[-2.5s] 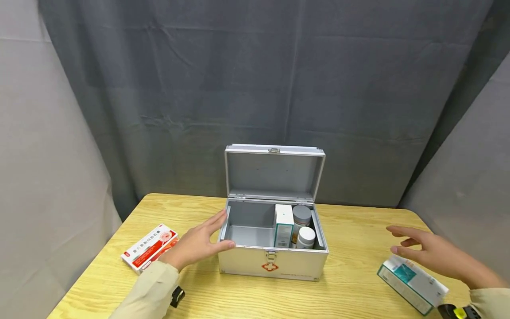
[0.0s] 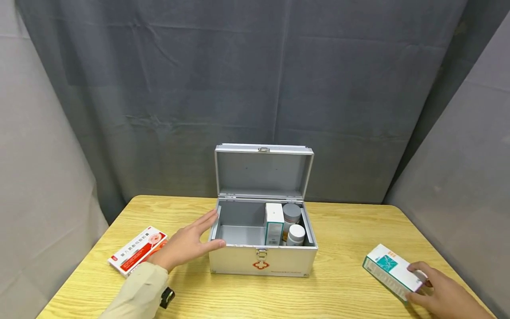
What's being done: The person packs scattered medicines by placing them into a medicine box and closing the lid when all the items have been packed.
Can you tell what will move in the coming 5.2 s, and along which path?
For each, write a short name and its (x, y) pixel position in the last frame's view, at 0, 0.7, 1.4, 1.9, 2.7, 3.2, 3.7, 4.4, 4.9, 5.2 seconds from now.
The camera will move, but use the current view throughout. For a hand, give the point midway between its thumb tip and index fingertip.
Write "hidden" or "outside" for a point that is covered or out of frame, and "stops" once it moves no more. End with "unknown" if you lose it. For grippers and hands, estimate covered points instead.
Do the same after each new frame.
white and teal medicine carton: (394, 272) (405, 269) (403, 268) (404, 271) (405, 272) (404, 257) (392, 244) (367, 228) (321, 225) (302, 218)
right hand: (407, 278) (404, 257) (402, 255) (406, 258) (409, 258) (407, 245) (397, 236) (377, 220) (330, 216) (311, 209)

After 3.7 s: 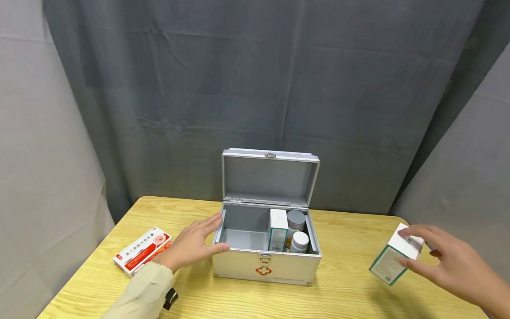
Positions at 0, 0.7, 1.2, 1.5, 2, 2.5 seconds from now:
white and teal medicine carton: (397, 254) (372, 237) (325, 232) (307, 224) (292, 220) (268, 212)
right hand: (402, 246) (382, 230) (335, 224) (315, 216) (298, 213) (275, 205)

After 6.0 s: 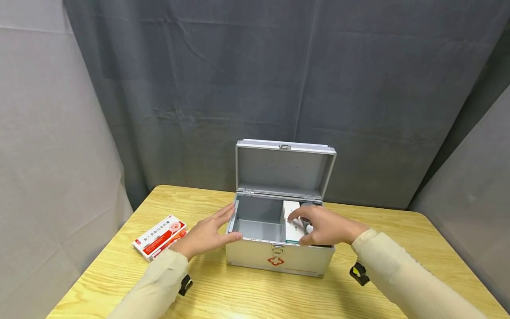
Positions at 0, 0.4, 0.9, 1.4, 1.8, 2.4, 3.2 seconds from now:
right hand: (301, 229) (301, 230) (299, 232) (301, 231) (323, 215) (334, 224) (329, 229)

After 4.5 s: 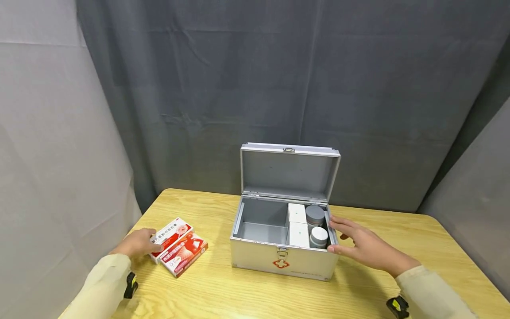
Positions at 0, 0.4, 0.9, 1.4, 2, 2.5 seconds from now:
flat white medicine box with red stripe: (167, 239) (166, 239) (165, 234) (165, 234) (170, 223) (198, 217)
left hand: (170, 237) (168, 236) (168, 233) (167, 229) (170, 222) (196, 216)

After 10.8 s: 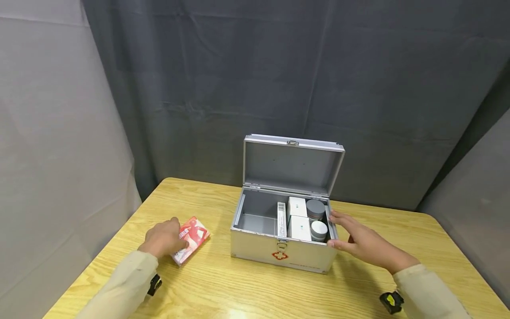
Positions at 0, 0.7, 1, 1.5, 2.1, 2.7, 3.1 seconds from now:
flat red-orange medicine box: (187, 240) (192, 244) (194, 246) (196, 244) (195, 231) (204, 215) (218, 204)
left hand: (191, 236) (198, 241) (199, 243) (199, 241) (194, 233) (201, 216) (213, 207)

